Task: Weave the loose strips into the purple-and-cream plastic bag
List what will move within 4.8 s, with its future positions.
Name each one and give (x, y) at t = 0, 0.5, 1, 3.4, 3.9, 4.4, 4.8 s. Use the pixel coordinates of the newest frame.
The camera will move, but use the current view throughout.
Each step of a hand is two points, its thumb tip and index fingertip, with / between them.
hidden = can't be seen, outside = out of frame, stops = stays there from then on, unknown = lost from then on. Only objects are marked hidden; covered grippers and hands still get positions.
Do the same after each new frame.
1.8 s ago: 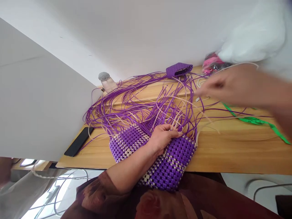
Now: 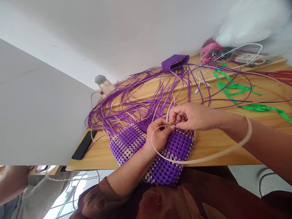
cream plastic strip: (192, 162) (192, 177) (188, 176) (187, 137) (179, 89) (170, 108) (166, 112)
left hand: (178, 126)/(172, 127) (179, 126)/(170, 126) (176, 125)/(167, 127) (179, 126)/(172, 128) (181, 127)/(174, 130) (171, 132)/(169, 129) (171, 132)/(167, 128)
right hand: (177, 127)/(173, 124) (179, 131)/(176, 132) (174, 150)/(174, 151) (170, 109)/(180, 116) (187, 87)/(192, 95) (177, 114)/(190, 120) (172, 122)/(169, 122)

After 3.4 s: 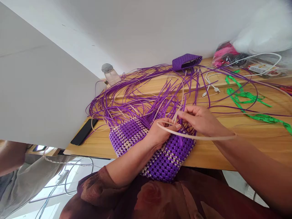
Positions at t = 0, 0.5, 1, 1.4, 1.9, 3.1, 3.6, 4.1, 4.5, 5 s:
cream plastic strip: (192, 137) (190, 88) (179, 106) (174, 109) (178, 117) (185, 133) (182, 140) (178, 146) (177, 153) (174, 154)
left hand: (187, 125)/(178, 127) (188, 126)/(180, 129) (177, 130)/(175, 127) (178, 130)/(173, 125) (181, 129)/(175, 126) (186, 127)/(176, 126) (183, 128)/(179, 127) (185, 128)/(173, 126) (185, 131)/(176, 129) (182, 127)/(174, 123)
right hand: (178, 108)/(187, 116) (198, 88)/(201, 97) (185, 113)/(196, 121) (179, 121)/(176, 120) (186, 116)/(179, 113) (178, 121)/(172, 121) (169, 122)/(166, 123) (178, 117)/(176, 119) (178, 119)/(177, 124) (183, 126)/(182, 130)

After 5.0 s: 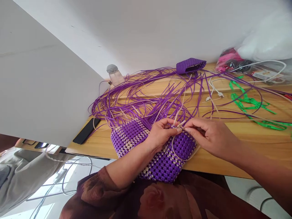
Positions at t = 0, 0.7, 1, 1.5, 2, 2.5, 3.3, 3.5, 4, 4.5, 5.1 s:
cream plastic strip: (178, 157) (177, 156) (177, 158) (177, 159) (215, 135) (200, 166) (214, 127) (196, 111) (188, 132) (189, 116) (182, 109)
left hand: (187, 131)/(178, 126) (184, 126)/(178, 127) (182, 128)/(179, 132) (184, 131)/(180, 132) (185, 127)/(179, 131) stops
right hand: (188, 129)/(186, 133) (186, 131)/(185, 133) (185, 133)/(187, 138) (182, 148)/(172, 146) (184, 127)/(186, 132) (182, 155)/(192, 163) (182, 123)/(190, 129) (193, 99)/(200, 109) (192, 137)/(192, 143) (183, 126)/(186, 124) (182, 125)/(182, 126)

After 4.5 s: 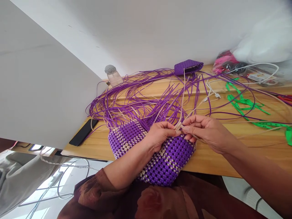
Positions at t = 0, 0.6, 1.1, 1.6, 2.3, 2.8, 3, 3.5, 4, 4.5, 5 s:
cream plastic strip: (187, 117) (180, 110) (181, 105) (182, 112) (161, 106) (189, 121) (190, 112) (197, 161) (194, 160) (196, 164) (191, 120)
left hand: (185, 133)/(175, 131) (185, 133)/(175, 132) (184, 133)/(176, 132) (183, 135)/(176, 133) (188, 137)/(184, 132) (185, 132)/(180, 126) (184, 131)/(179, 126) (183, 130)/(173, 130) (184, 130)/(173, 129) (184, 126)/(173, 129) (184, 125)/(178, 130)
right hand: (181, 127)/(184, 125) (180, 126)/(180, 127) (173, 126)/(180, 133) (182, 101)/(186, 107) (169, 125)/(173, 128) (166, 123)/(174, 127) (167, 120)/(170, 124) (179, 138)/(184, 139) (180, 133)/(183, 139) (177, 146)/(177, 149) (178, 150)/(179, 154)

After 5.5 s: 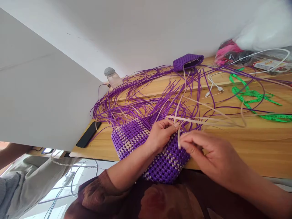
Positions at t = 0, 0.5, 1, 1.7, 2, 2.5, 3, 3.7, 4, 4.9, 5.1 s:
cream plastic strip: (192, 121) (198, 110) (189, 107) (183, 105) (180, 103) (181, 118) (184, 124) (189, 152) (187, 169) (192, 170) (192, 167)
left hand: (183, 124)/(179, 129) (183, 127)/(177, 131) (182, 135)/(176, 127) (181, 133)/(173, 128) (181, 131)/(174, 127) (182, 131)/(172, 126) (185, 129)/(178, 130) (185, 131)/(179, 131) (183, 131)/(176, 129) (186, 135)/(182, 131) (186, 134)/(181, 132)
right hand: (185, 142)/(183, 146) (208, 99)/(211, 103) (177, 121)/(172, 120) (171, 116)/(179, 124) (181, 112)/(173, 105) (182, 120)/(178, 122) (172, 122)/(177, 126) (171, 122)/(169, 126) (184, 121)/(183, 124) (167, 121)/(171, 127) (167, 119)/(171, 123)

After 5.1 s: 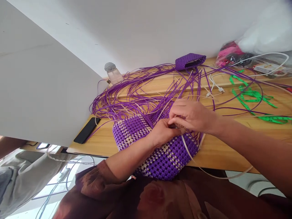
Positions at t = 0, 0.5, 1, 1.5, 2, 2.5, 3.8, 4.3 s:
cream plastic strip: (195, 164) (191, 170) (185, 172) (183, 175) (177, 179) (206, 83) (194, 107) (192, 108)
left hand: (190, 132)/(184, 130) (188, 132)/(186, 131) (184, 129)/(179, 123) (185, 123)/(179, 128) (187, 127)/(183, 130) (187, 121)/(181, 129) (185, 128)/(178, 125) (182, 125)/(179, 127)
right hand: (171, 116)/(174, 121) (173, 114)/(176, 117) (189, 125)/(187, 128) (188, 130)/(187, 129) (177, 152)/(175, 156) (183, 115)/(191, 119) (180, 122)/(181, 124) (178, 120)/(179, 121)

